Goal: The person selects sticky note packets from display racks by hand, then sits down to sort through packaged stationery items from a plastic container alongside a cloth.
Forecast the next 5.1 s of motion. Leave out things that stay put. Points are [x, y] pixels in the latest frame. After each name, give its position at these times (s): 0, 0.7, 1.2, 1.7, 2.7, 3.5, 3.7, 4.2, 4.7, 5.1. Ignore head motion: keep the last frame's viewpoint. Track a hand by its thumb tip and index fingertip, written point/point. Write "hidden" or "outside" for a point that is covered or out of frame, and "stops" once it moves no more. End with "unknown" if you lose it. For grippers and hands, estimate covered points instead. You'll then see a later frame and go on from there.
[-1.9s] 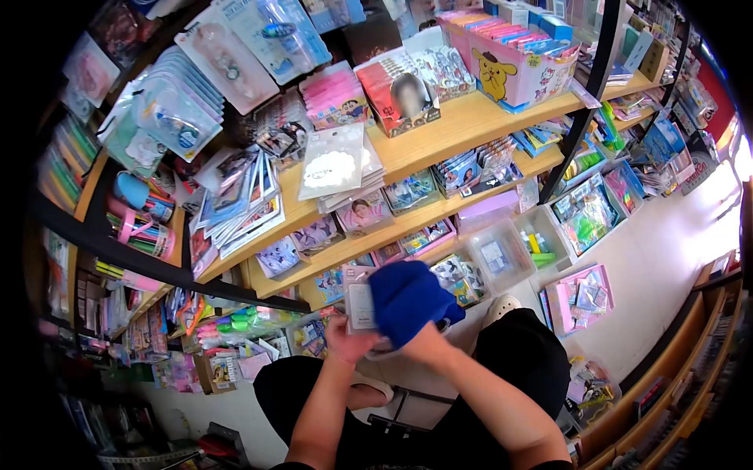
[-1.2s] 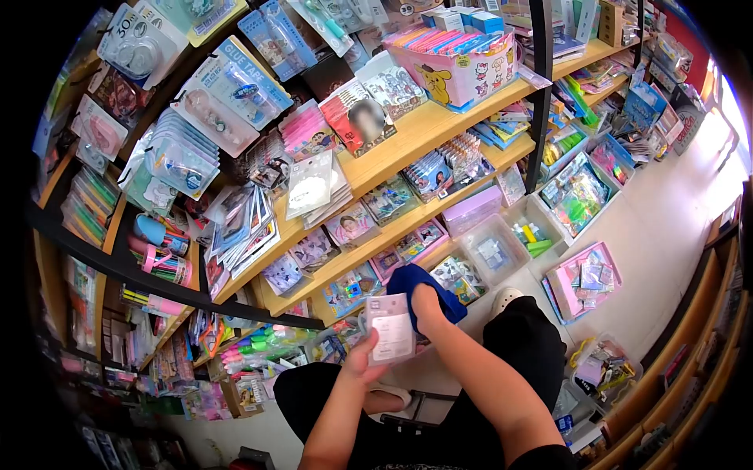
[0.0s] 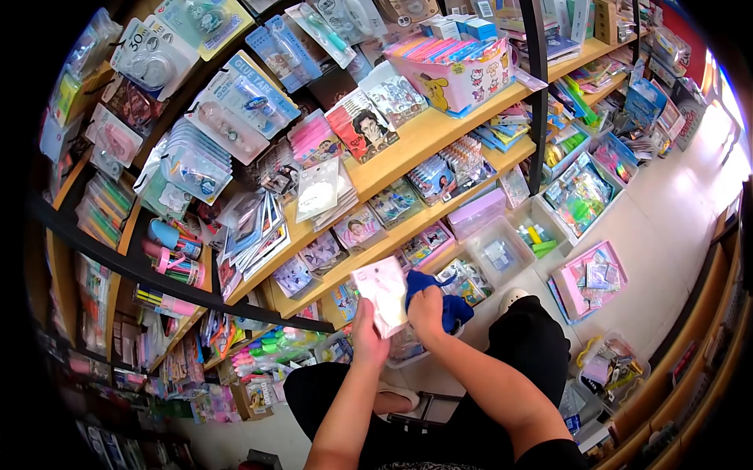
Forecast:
blue cloth: [438, 300] [435, 289] [430, 282] [461, 249] [436, 247] [409, 285] [430, 282] [390, 282] [415, 273] [391, 292]
yellow cat sticky note packet: [382, 295] [313, 193] stops
yellow cat sticky note packet: hidden hidden hidden hidden [417, 301] [384, 325] [404, 322] [403, 323] [403, 325] [388, 313]
left hand: [370, 299]/[376, 283] [301, 209]/[296, 207] [298, 217]/[288, 220] [419, 325]/[411, 325] [419, 309]/[421, 311] [370, 312]/[391, 297] [390, 324]/[395, 305] [413, 324]/[387, 298] [389, 310]/[376, 288] [338, 299]/[340, 284]
right hand: [418, 288]/[418, 300] [421, 263]/[421, 280] [426, 254]/[422, 267] [483, 218]/[457, 225] [451, 224]/[433, 229] [385, 302]/[385, 290] [409, 280]/[410, 288] [398, 269]/[376, 273] [431, 253]/[402, 253] [355, 355]/[362, 319]

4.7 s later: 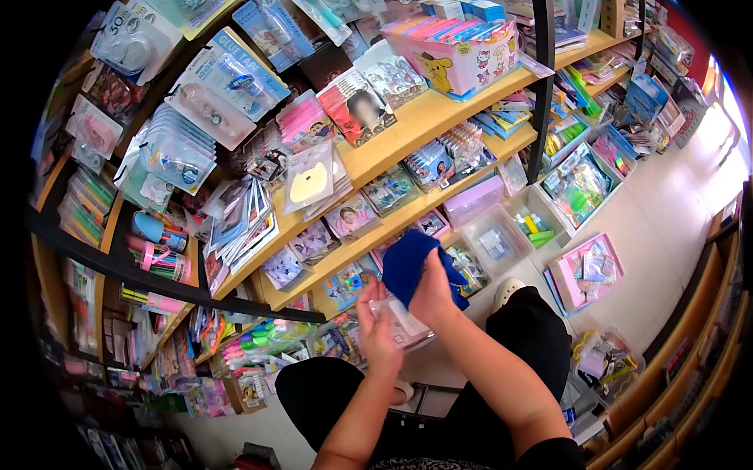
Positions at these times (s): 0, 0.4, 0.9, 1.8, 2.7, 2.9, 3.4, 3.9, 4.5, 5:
blue cloth: [414, 267] [388, 287] [427, 304] [416, 288] [449, 249] [458, 240] [439, 239] [426, 254] [424, 283] [436, 267]
yellow cat sticky note packet: [401, 322] [385, 308] [367, 293] [303, 172] stops
white scalloped sticky note packet: hidden hidden hidden hidden [413, 304] [415, 306] [416, 304] [381, 281] [399, 263] [403, 302]
left hand: [386, 307]/[373, 283] [331, 294]/[333, 278] [308, 290]/[320, 279] [279, 183]/[278, 179] [417, 319]/[414, 321] [417, 320]/[420, 324] [417, 315]/[419, 317] [380, 302]/[373, 295] [407, 322]/[399, 311] [399, 320]/[392, 313]
right hand: [431, 245]/[400, 244] [351, 355]/[357, 316] [370, 311]/[387, 312] [396, 264]/[409, 276] [464, 215]/[455, 214] [475, 212]/[459, 209] [454, 214]/[440, 209] [419, 235]/[411, 240] [399, 289]/[399, 282] [413, 253]/[411, 251]

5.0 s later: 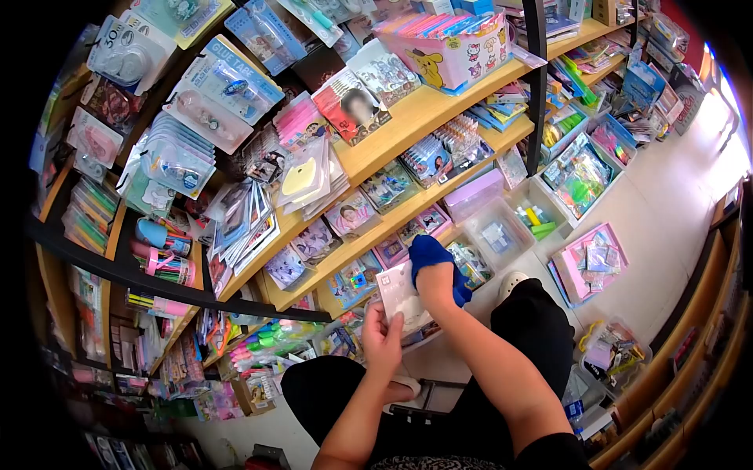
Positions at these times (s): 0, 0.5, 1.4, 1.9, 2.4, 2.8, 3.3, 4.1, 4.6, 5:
blue cloth: [435, 261] [423, 283] [396, 286] [456, 230] [449, 223] [436, 232] [424, 236] [421, 281] [436, 268] [429, 271]
white scalloped sticky note packet: [404, 296] [390, 292] [296, 170] stops
white scalloped sticky note packet: hidden hidden hidden hidden hidden hidden hidden hidden [366, 300] [326, 296]
cream sticky note packet: hidden hidden hidden [411, 306] [411, 306] [413, 301] [412, 295] [405, 295] [397, 295] [389, 282]
left hand: [400, 314]/[393, 307] [384, 294]/[364, 283] [284, 170]/[278, 172] [374, 266]/[365, 262] [412, 318]/[398, 318] [418, 311]/[395, 314] [421, 307]/[408, 301] [414, 332]/[414, 303] [393, 322]/[385, 303] [336, 313]/[329, 301]
right hand: [412, 248]/[410, 246] [390, 273]/[368, 273] [371, 281]/[377, 282] [466, 207]/[446, 201] [476, 199]/[444, 190] [463, 214]/[434, 211] [448, 219]/[423, 216] [395, 291]/[394, 287] [415, 258]/[412, 262] [405, 259]/[402, 253]

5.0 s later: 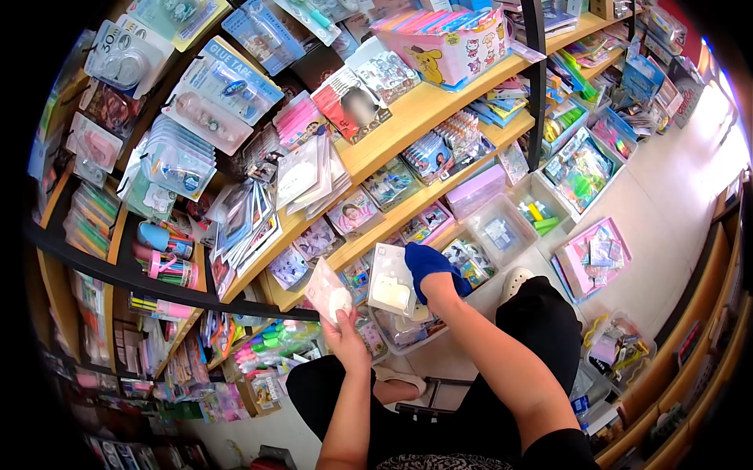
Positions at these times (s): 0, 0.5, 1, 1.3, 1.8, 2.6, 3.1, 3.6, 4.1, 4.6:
blue cloth: [433, 268] [437, 288] [439, 283] [426, 317] [415, 267] [414, 274] [407, 298] [421, 299] [414, 302] [419, 289]
white scalloped sticky note packet: [329, 295] [386, 258] [357, 274] [368, 282] [343, 274] [380, 302] [357, 277] [296, 287] [291, 174] [294, 170]
cream sticky note packet: [393, 280] [398, 264] [405, 268] [387, 283] [373, 291] [351, 302] [336, 301] [319, 298] [302, 184] [301, 187]
left hand: [340, 312]/[333, 300] [396, 285]/[389, 268] [348, 290]/[357, 269] [355, 292]/[362, 279] [339, 290]/[348, 288] [363, 304]/[372, 312] [347, 293]/[367, 288] [284, 292]/[285, 292] [270, 169]/[267, 164] [261, 167]/[254, 171]
right hand: [408, 257]/[405, 251] [405, 273]/[390, 276] [413, 266]/[403, 270] [396, 283]/[385, 287] [381, 298]/[379, 284] [398, 259]/[381, 266] [370, 315]/[363, 316] [401, 294]/[395, 294] [399, 294]/[395, 300] [405, 279]/[396, 276]

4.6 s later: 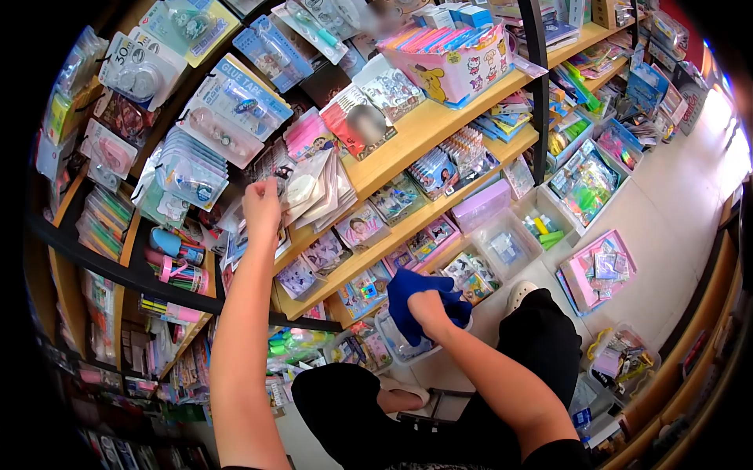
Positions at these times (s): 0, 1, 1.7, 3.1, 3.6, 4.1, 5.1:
blue cloth: [421, 301] [422, 248] [404, 290] [403, 304] [411, 324] [432, 323] [415, 311]
cream rectangular sticky note packets: hidden [416, 315] [377, 291] [373, 320] [363, 308] [356, 311] [342, 312]
left hand: [271, 181]/[265, 184] [420, 327]/[397, 327] [383, 316]/[383, 300] [379, 326]/[378, 317] [389, 321]/[391, 310] [363, 314]/[354, 305] [335, 318]/[338, 308]
right hand: [407, 291]/[400, 289] [437, 231]/[418, 231] [385, 314]/[383, 300] [386, 291]/[367, 298] [377, 341]/[379, 343] [384, 330]/[391, 328] [381, 305]/[387, 299]

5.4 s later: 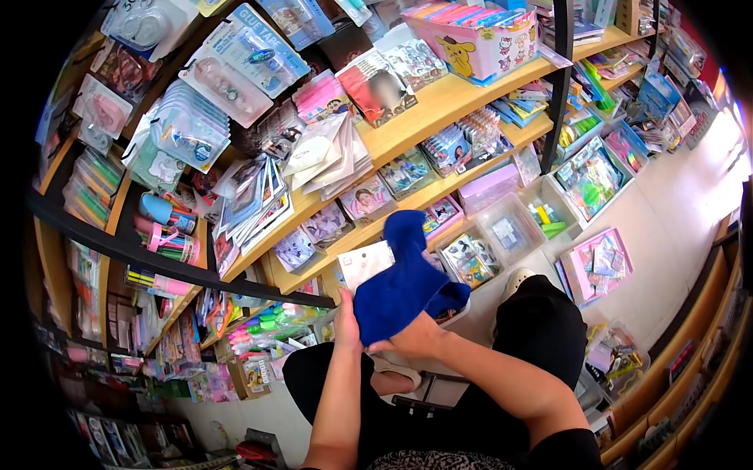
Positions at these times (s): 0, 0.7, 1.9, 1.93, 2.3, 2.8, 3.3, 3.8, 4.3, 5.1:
blue cloth: [402, 288] [422, 270] [437, 293] [438, 292] [436, 310] [418, 295] [423, 252] [418, 247] [412, 250] [408, 283]
cream rectangular sticky note packets: [366, 270] [380, 294] [318, 263] [310, 253] [304, 134] [314, 141] stops
pale sticky note packets: hidden hidden hidden hidden hidden hidden [402, 310] [402, 310] [402, 308] [388, 260]
left hand: [339, 289]/[364, 282] [362, 299]/[371, 289] [321, 281]/[271, 253] [311, 271]/[263, 243] [291, 127]/[282, 126] [276, 159]/[270, 153] [370, 313]/[371, 310] [403, 318]/[388, 324] [405, 309]/[396, 311] [374, 285]/[392, 275]
right hand: [372, 348]/[367, 310] [427, 242]/[410, 252] [393, 276]/[414, 286] [392, 277]/[413, 288] [390, 281]/[414, 292] [421, 246]/[402, 257] [432, 255]/[414, 246] [431, 240]/[416, 238] [406, 235]/[402, 230] [390, 295]/[389, 289]

